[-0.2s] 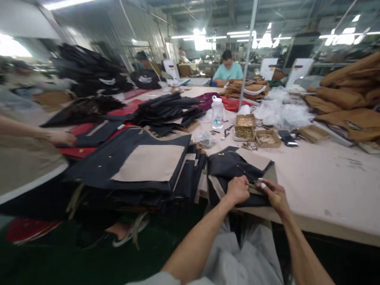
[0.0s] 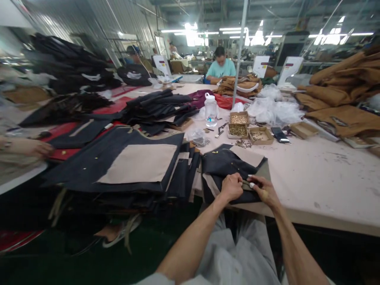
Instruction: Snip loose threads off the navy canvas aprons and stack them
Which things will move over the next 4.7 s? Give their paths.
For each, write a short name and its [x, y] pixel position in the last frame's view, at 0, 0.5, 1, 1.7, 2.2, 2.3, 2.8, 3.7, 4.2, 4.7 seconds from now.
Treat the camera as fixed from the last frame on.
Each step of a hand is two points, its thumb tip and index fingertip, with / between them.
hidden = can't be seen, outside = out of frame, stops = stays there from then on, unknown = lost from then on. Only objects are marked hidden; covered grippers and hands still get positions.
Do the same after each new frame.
left hand: [241, 184]/[243, 183] [247, 173]/[249, 171] [247, 177]/[248, 176] [250, 180]/[250, 180] [252, 182]/[252, 183] [252, 182]/[252, 183] [255, 185]/[256, 184] stops
right hand: [252, 184]/[250, 177] [252, 185]/[250, 182] [255, 181]/[254, 178] [257, 180]/[256, 176] [259, 186]/[258, 184] [260, 186]/[259, 184] [260, 186]/[260, 183] [258, 186]/[257, 186] [260, 187]/[258, 188] [260, 187]/[259, 189]

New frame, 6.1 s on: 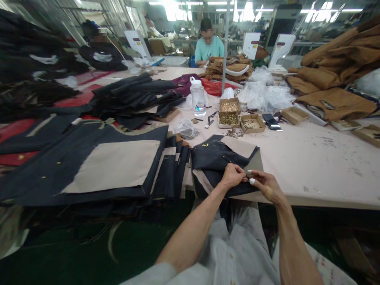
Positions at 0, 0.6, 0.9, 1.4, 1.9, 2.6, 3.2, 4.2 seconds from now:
left hand: [246, 175]/[247, 175] [246, 177]/[247, 176] [246, 177]/[246, 175] [245, 174]/[243, 170] [238, 170]/[236, 168] [237, 170]/[236, 169] [238, 175]/[239, 168] [235, 173]/[236, 171]
right hand: [251, 179]/[249, 173] [250, 174]/[252, 176] [250, 174]/[250, 176] [247, 175]/[246, 171] [243, 175]/[243, 172] stops

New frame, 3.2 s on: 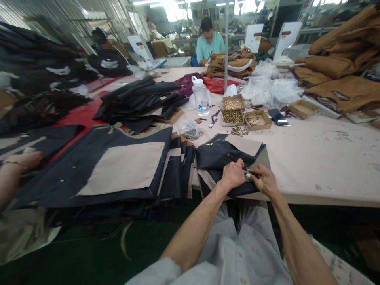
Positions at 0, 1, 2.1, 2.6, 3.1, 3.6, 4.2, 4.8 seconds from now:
left hand: [243, 173]/[244, 167] [241, 171]/[241, 169] [235, 174]/[239, 174] [238, 172]/[242, 172] [238, 173]/[242, 169] stops
right hand: [250, 175]/[248, 171] [249, 173]/[248, 174] [242, 136]/[240, 136] [243, 133]/[244, 135] [248, 176]/[248, 177] [248, 175]/[247, 176] stops

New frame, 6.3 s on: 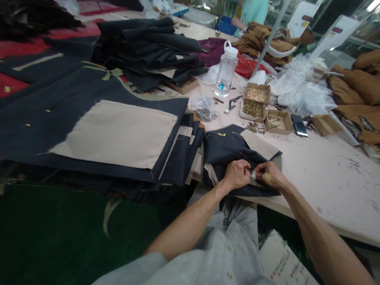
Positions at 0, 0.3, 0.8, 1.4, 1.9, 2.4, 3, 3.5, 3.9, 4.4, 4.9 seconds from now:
navy canvas apron with beige pockets and olive lining: [240, 159] [238, 158] [237, 158] [241, 166] [258, 174] [254, 193] [242, 196] [276, 211] [273, 233] [259, 192] [255, 184]
left hand: [246, 170]/[251, 169] [245, 169]/[250, 168] [244, 169]/[249, 167] [246, 159]/[247, 146] [258, 133]/[256, 131] [273, 150]/[272, 141] [230, 200]/[234, 188] [273, 243]/[289, 218] [326, 164]/[325, 159] [268, 157]/[270, 156] [283, 199]/[286, 202]
right hand: [257, 177]/[255, 177] [255, 176]/[256, 174] [255, 176]/[254, 175] [268, 200]/[267, 190] [270, 215]/[269, 212] [244, 248]/[242, 237] [285, 223]/[293, 209] [292, 185]/[287, 179] [276, 196]/[272, 201] [277, 183]/[276, 176] [266, 179]/[266, 167]

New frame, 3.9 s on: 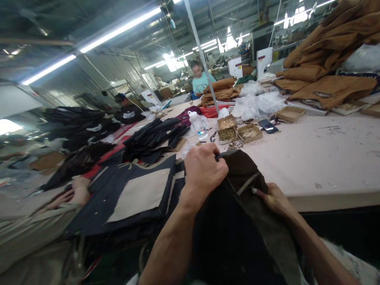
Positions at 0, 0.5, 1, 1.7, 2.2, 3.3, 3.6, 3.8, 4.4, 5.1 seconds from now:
navy canvas apron with beige pockets and olive lining: [240, 218] [245, 195] [244, 190] [242, 202] [237, 203] [237, 198] [238, 199] [239, 201] [236, 196] [229, 193]
left hand: [217, 161]/[220, 158] [237, 165]/[240, 163] [261, 191]/[267, 193] [238, 181]/[238, 178] [249, 179]/[247, 178] [251, 175]/[248, 176] [251, 175]/[247, 175] [251, 175]/[247, 175] [246, 186]/[250, 178] [247, 186]/[248, 180]
right hand: [256, 192]/[260, 197] [261, 181]/[255, 176] [258, 182]/[253, 172] [259, 180]/[253, 169] [257, 179]/[255, 177] [259, 176]/[259, 177] [261, 176]/[259, 174] [262, 176]/[259, 175] [258, 176]/[257, 174] [241, 147]/[241, 147]

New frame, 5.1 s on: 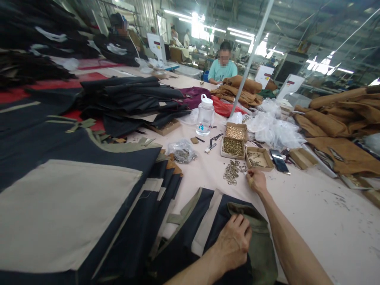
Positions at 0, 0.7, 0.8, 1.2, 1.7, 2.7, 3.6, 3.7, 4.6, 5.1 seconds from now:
navy canvas apron with beige pockets and olive lining: [217, 240] [216, 246] [216, 251] [222, 258] [223, 253] [223, 252] [217, 253] [216, 254] [218, 255] [226, 267]
left hand: [249, 244]/[251, 233] [248, 245]/[250, 241] [247, 247]/[251, 241] [250, 251]/[255, 246] [252, 251]/[256, 244] [252, 248]/[256, 243] [246, 250]/[250, 241] [247, 250]/[250, 241] [247, 251]/[252, 246] [257, 239]/[256, 241]
right hand: [248, 175]/[247, 174] [246, 175]/[246, 177] [246, 175]/[247, 177] [261, 209]/[263, 211] [260, 234]/[260, 234] [260, 230]/[263, 227] [262, 194]/[260, 190] [254, 182]/[251, 177] [256, 185]/[256, 184] [263, 246]/[257, 241]

